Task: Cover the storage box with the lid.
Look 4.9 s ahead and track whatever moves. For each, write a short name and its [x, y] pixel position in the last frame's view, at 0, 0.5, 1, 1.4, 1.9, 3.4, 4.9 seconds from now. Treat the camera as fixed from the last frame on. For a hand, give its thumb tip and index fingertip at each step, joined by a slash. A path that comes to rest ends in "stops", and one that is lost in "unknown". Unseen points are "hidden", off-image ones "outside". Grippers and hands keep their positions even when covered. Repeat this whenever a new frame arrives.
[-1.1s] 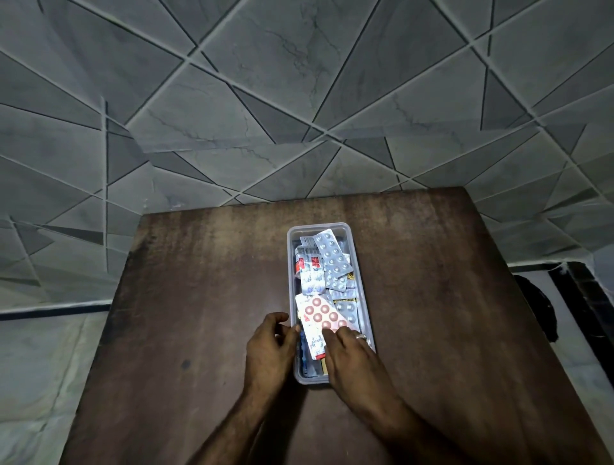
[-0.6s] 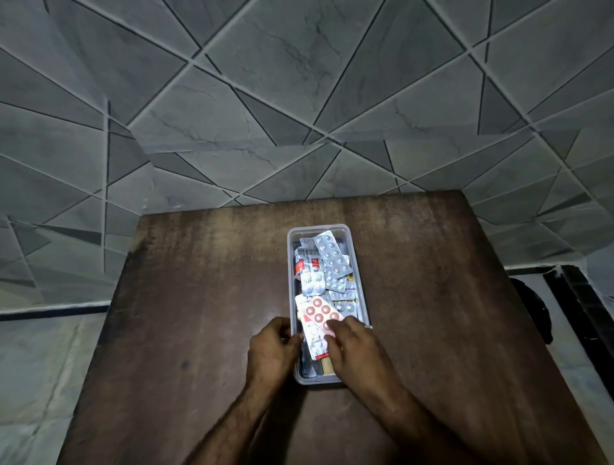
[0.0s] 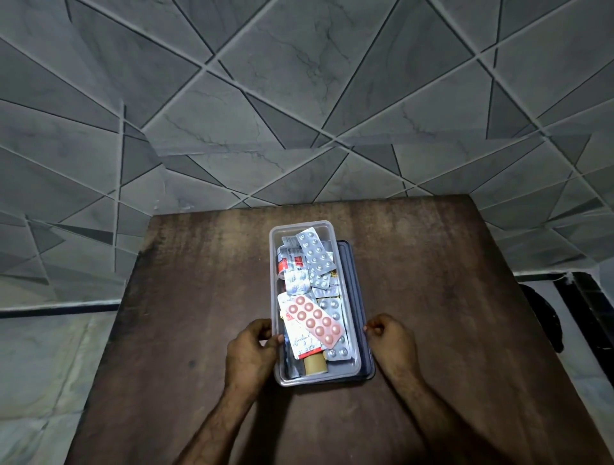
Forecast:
clear plastic storage box of medicines: [312, 302] [299, 307] [292, 294] [319, 301] [331, 300] stops
blue-grey plastic lid: [351, 309] [345, 311] [360, 293] [387, 279] [357, 264] [331, 298] [331, 295]
left hand: [280, 335]/[277, 323] [266, 339]/[263, 326] [261, 327]/[257, 317] [288, 331]/[286, 319] [301, 328]/[300, 317] [294, 311]/[293, 304] [299, 312]/[299, 311]
right hand: [368, 328]/[368, 329] [358, 333]/[369, 328] [387, 309]/[389, 309] [405, 288]/[412, 281] [357, 301]/[363, 284] [363, 312]/[363, 289] [355, 308]/[364, 310]

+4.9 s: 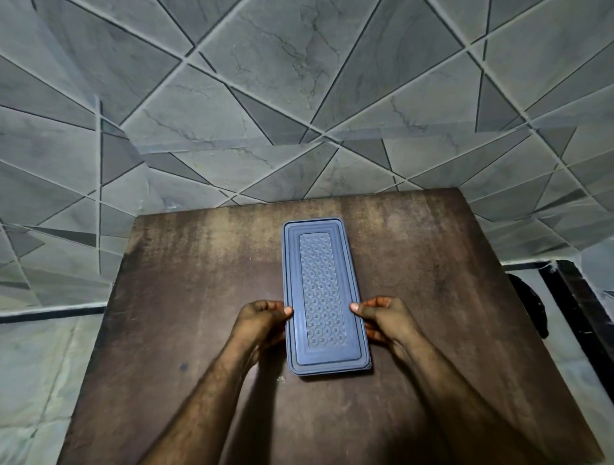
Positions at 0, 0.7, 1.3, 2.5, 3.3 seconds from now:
left hand: [292, 312]/[292, 311] [292, 279]/[288, 279] [291, 269]/[285, 268] [295, 242]/[286, 236] [294, 266]/[281, 244]
right hand: [348, 306]/[358, 308] [345, 274]/[356, 278] [341, 263]/[349, 266] [336, 235]/[341, 223] [346, 259]/[348, 242]

